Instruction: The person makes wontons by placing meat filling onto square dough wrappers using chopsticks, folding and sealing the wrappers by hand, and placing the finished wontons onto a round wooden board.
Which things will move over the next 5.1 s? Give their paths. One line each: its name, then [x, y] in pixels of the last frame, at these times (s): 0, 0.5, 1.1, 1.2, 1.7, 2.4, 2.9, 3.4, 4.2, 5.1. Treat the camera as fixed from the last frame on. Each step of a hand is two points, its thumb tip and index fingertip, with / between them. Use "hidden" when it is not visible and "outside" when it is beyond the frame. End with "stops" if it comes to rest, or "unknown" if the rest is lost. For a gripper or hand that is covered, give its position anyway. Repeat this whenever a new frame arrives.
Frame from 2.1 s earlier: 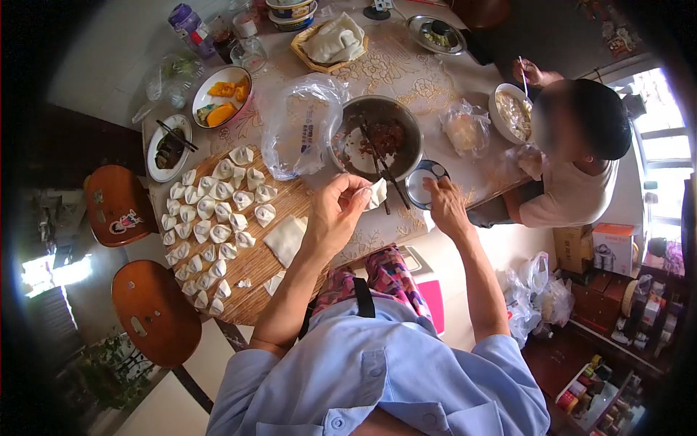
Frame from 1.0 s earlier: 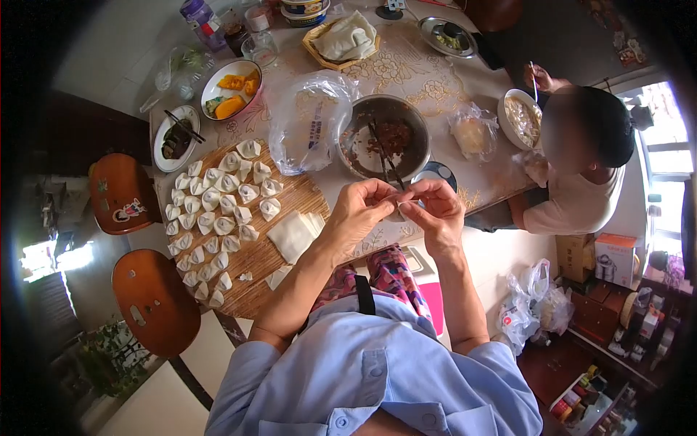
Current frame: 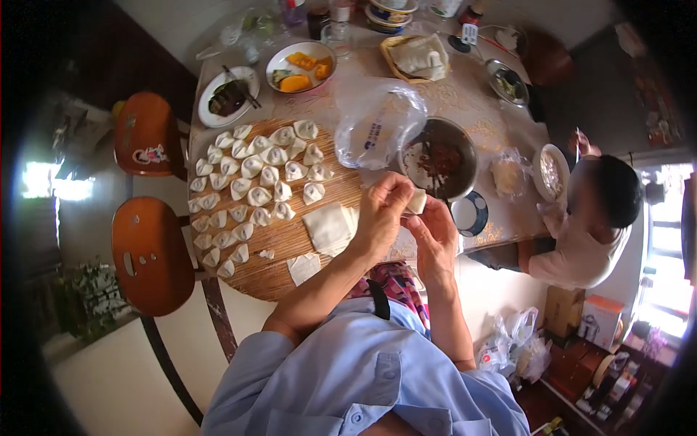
white folded wonton: [416, 201] [383, 209] [279, 229] stops
square wonton wrapper: hidden hidden hidden hidden [314, 231] [311, 234] [308, 216] [338, 202] [388, 194] [382, 190]
pair of dark chopsticks: [431, 172] [431, 172] [431, 172] [431, 172] [431, 172] [431, 172] [431, 172] [434, 185] [474, 180] [472, 180]
left hand: [411, 185]/[413, 195] [368, 201]/[369, 206] [205, 262]/[213, 251] [209, 263]/[217, 252] [218, 252]/[224, 244] [277, 242]/[292, 244] [296, 211]/[302, 202] [318, 190]/[333, 183] [378, 185]/[384, 178] [374, 181]/[380, 175]
right hand: [412, 219]/[418, 197] [379, 219]/[377, 209] [275, 229]/[277, 220] [275, 230]/[276, 220] [323, 249]/[320, 247] [321, 232]/[322, 228] [424, 209]/[424, 201] [444, 217]/[431, 202] [474, 174]/[472, 177] [482, 175]/[472, 181]

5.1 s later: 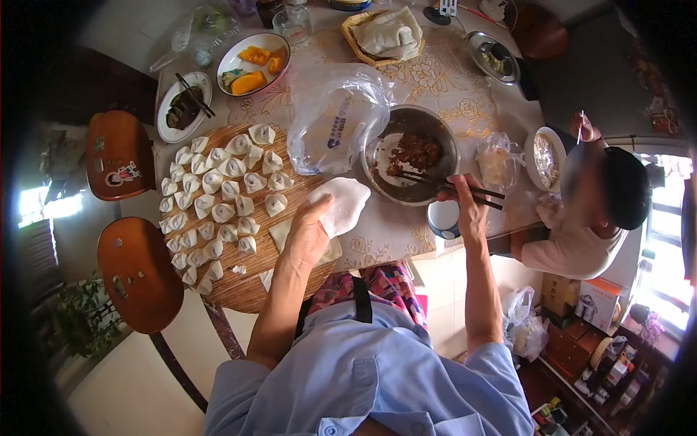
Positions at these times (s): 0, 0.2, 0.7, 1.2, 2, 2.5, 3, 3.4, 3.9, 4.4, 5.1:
square wonton wrapper: [341, 205] [347, 199] [379, 193] [382, 209] [362, 216] [342, 210] [349, 227] [364, 247] [366, 310] [379, 312] [380, 305]
pair of dark chopsticks: [449, 185] [457, 187] [489, 207] [465, 237] [465, 211] [426, 190] [416, 188] stops
left hand: [330, 197]/[338, 187] [334, 190]/[345, 181] [367, 175]/[385, 171] [359, 181]/[391, 180] [330, 187]/[366, 189] [310, 191]/[338, 187] [319, 209]/[352, 201] [332, 247]/[353, 232] [310, 304]/[329, 324] [324, 337]/[317, 328] [294, 311]/[314, 270]
right hand: [461, 177]/[450, 182] [485, 184]/[472, 183] [535, 215]/[522, 211] [516, 239]/[493, 237] [532, 210]/[511, 208] [432, 196]/[430, 188] [387, 218]/[385, 216] [393, 240]/[384, 242] [428, 314]/[406, 326] [421, 365]/[439, 336] [441, 331]/[439, 308]

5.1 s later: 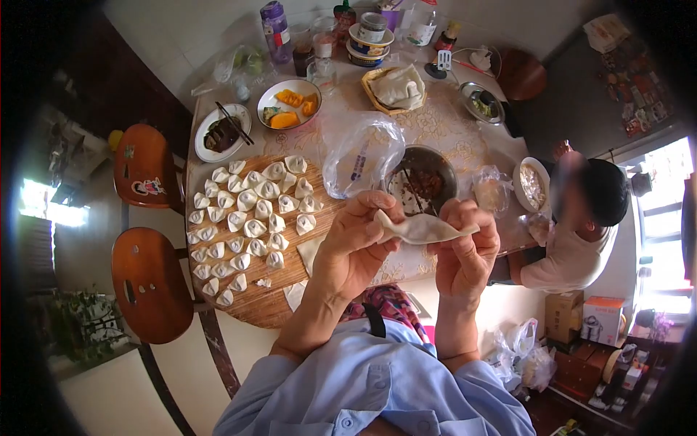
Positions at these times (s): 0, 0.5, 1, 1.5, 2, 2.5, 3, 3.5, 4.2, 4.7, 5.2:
square wonton wrapper: [424, 229] [422, 243] [428, 252] [430, 240] [413, 222] [423, 236] [441, 246] [421, 248] [379, 241] [362, 254] [328, 266]
left hand: [371, 226]/[385, 200] [388, 231]/[401, 226] [418, 251]/[420, 240] [423, 244]/[436, 231] [408, 219]/[411, 215] [420, 233]/[421, 231] [439, 243]/[441, 241] [423, 243]/[425, 241] [369, 231]/[372, 237] [344, 246]/[345, 250] [305, 261]/[310, 263]
right hand: [465, 235]/[460, 226] [465, 242]/[454, 234] [433, 252]/[441, 233] [435, 246]/[448, 217] [484, 245]/[481, 222] [465, 247]/[456, 229] [450, 245]/[456, 224] [430, 250]/[436, 241] [383, 253]/[391, 232] [357, 267]/[359, 256] [320, 275]/[320, 267]

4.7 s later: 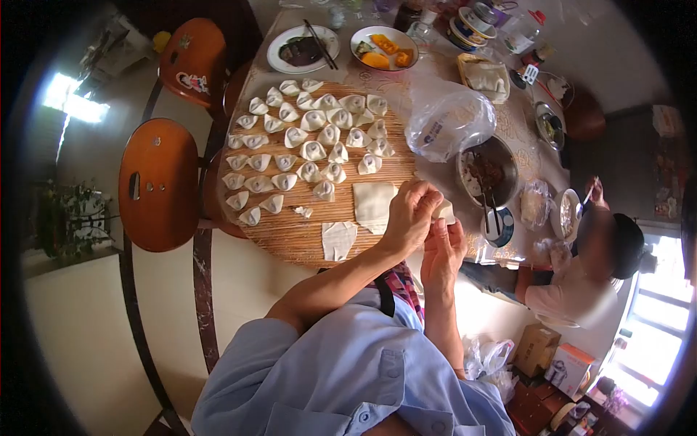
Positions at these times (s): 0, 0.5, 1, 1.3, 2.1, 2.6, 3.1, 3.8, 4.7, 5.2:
square wonton wrapper: [443, 210] [408, 210] [317, 197] [293, 199] stops
square wonton wrapper: hidden hidden hidden hidden [369, 197] [367, 201] [387, 198] [437, 184] [451, 190] [454, 187]
pair of dark chopsticks: [487, 196] [487, 196] [487, 196] [487, 196] [487, 196] [487, 196] [487, 196] [506, 175] [518, 195] [506, 193]
left hand: [438, 194]/[434, 200] [392, 196]/[393, 201] [304, 219]/[302, 210] [291, 229]/[291, 220] [317, 218]/[316, 214] [350, 202]/[360, 208] [381, 183]/[390, 185] [428, 166]/[433, 170] [448, 177]/[449, 179] [452, 175]/[453, 175]
right hand: [441, 221]/[441, 210] [403, 216]/[402, 208] [317, 192]/[321, 187] [293, 195]/[296, 183] [363, 222]/[362, 217] [378, 204]/[378, 204] [466, 210]/[475, 201] [520, 178]/[519, 180] [522, 182]/[516, 186] [517, 183]/[508, 186]

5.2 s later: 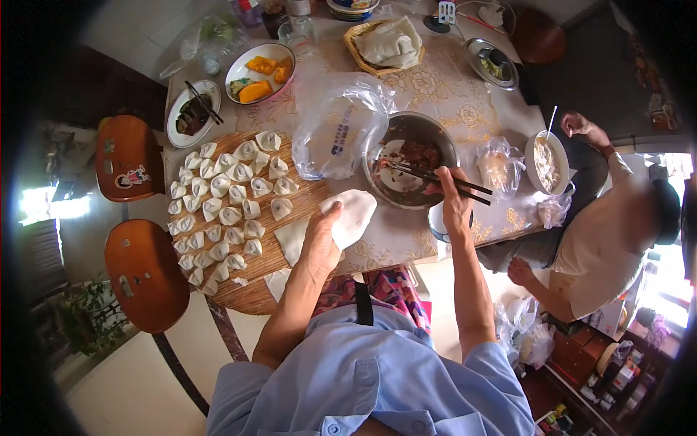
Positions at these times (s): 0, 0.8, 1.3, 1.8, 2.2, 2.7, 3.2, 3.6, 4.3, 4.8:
square wonton wrapper: [350, 216] [383, 194] [368, 200] [368, 200] [335, 198] [339, 212] [341, 212] [345, 213] [365, 201] [379, 196]
pair of dark chopsticks: [441, 180] [452, 236] [454, 224] [458, 204] [483, 197] [450, 175] [468, 182] [469, 176] [478, 192] [407, 261]
left hand: [342, 203]/[353, 196] [365, 172]/[388, 170] [345, 174]/[373, 173] [346, 171]/[378, 174] [313, 180]/[339, 176] [325, 194]/[342, 191] [327, 194]/[344, 192] [331, 195]/[349, 193] [352, 181]/[369, 179] [358, 174]/[382, 172]
right hand: [443, 169]/[437, 175] [466, 244]/[463, 239] [496, 229]/[481, 230] [499, 199]/[486, 200] [493, 184]/[481, 186] [442, 161]/[440, 164] [468, 165]/[458, 166] [469, 160]/[460, 162] [499, 190]/[487, 186] [404, 279]/[407, 272]

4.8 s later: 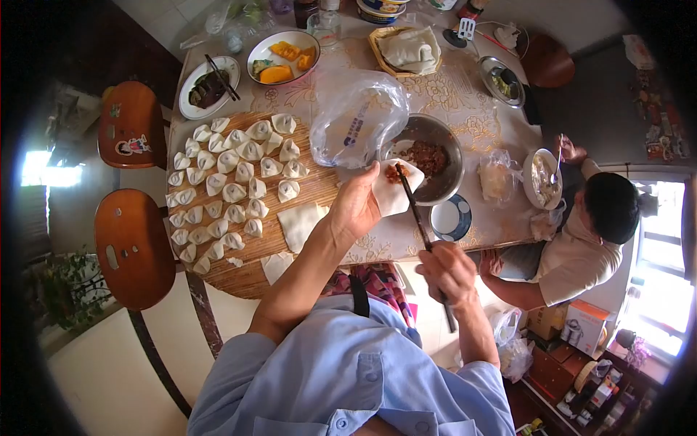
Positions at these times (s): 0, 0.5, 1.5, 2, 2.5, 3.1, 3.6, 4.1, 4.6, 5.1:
square wonton wrapper: [396, 184] [386, 185] [384, 193] [384, 198] [356, 198] [357, 209] [364, 217] [374, 226] [376, 242] [388, 270]
pair of dark chopsticks: [425, 242] [465, 216] [460, 203] [462, 202] [431, 189] [418, 174] stops
left hand: [379, 161]/[401, 162] [366, 156]/[395, 160] [363, 160]/[394, 168] [366, 163]/[396, 175] [335, 175]/[357, 175] [337, 185]/[366, 183] [353, 205]/[373, 189] [350, 203]/[373, 199] [357, 231]/[381, 219] [358, 249]/[381, 237]
right hand: [415, 263]/[422, 255] [503, 223]/[485, 224] [504, 197]/[489, 203] [495, 194]/[483, 198] [431, 194]/[426, 184] [396, 200]/[386, 203] [381, 212]/[382, 207] [409, 218]/[402, 216] [405, 235]/[401, 229] [433, 262]/[423, 261]

